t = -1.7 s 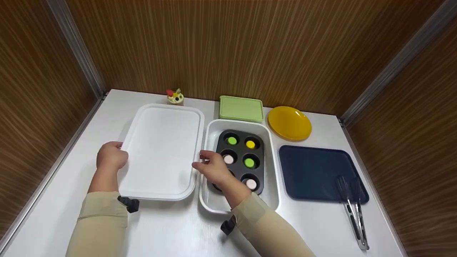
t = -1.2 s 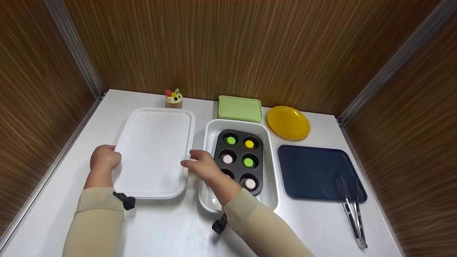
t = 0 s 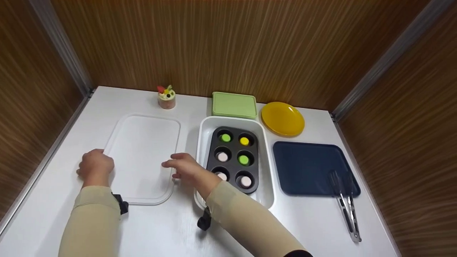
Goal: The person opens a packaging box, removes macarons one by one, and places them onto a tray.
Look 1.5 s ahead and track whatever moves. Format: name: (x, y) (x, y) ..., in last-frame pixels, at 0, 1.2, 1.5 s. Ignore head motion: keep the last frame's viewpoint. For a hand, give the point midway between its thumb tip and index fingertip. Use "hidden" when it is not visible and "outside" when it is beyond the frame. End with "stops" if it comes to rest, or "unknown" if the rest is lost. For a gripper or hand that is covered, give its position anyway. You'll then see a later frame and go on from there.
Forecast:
left hand: (109, 154) (114, 135) (142, 131)
right hand: (171, 159) (182, 145) (195, 141)

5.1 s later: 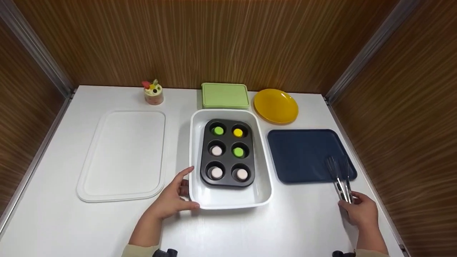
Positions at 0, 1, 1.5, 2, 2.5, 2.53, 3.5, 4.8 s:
metal tongs: (343, 188) (333, 170) (316, 158) (294, 150) (276, 147) (274, 147) (248, 162) (237, 173)
right hand: (350, 195) (341, 181) (326, 169) (306, 161) (291, 159) (290, 159) (267, 169) (257, 176)

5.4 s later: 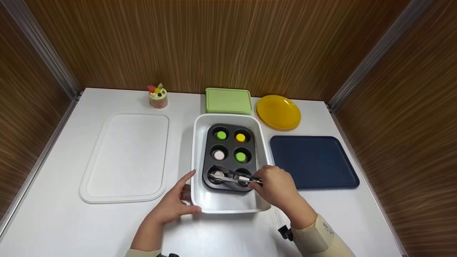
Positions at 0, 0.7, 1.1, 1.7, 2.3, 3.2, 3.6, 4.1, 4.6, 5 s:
metal tongs: (237, 177) (238, 176) (244, 167) (271, 149) (291, 143) (297, 144) (294, 146) (293, 147) (295, 147) (295, 144)
pale pink macaron: (218, 176) (220, 173) (223, 164) (248, 137) (271, 129) (282, 134) (279, 139) (278, 141) stops
right hand: (256, 180) (257, 179) (264, 174) (288, 159) (307, 152) (312, 152) (309, 155) stops

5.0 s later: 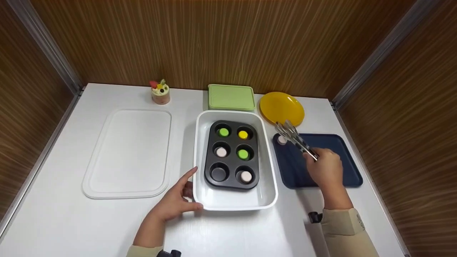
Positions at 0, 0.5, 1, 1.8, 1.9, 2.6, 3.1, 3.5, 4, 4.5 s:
metal tongs: (298, 141) (282, 141) (268, 141) (244, 147) (243, 149) (241, 153) stops
right hand: (311, 151) (296, 150) (282, 151) (261, 154) (260, 156) (260, 161) stops

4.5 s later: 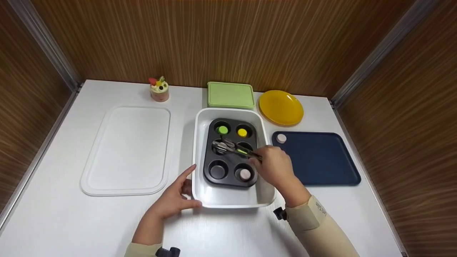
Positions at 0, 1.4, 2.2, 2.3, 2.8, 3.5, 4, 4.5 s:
metal tongs: (239, 149) (280, 139) (305, 137) (308, 137) (320, 138) (322, 138) (321, 141) (320, 141)
pale pink macaron: (221, 146) (261, 128) (286, 124) (290, 123) (302, 126) (308, 131) (307, 135) (307, 137)
right hand: (257, 159) (298, 147) (321, 145) (324, 145) (335, 145) (338, 146) (336, 148) (335, 148)

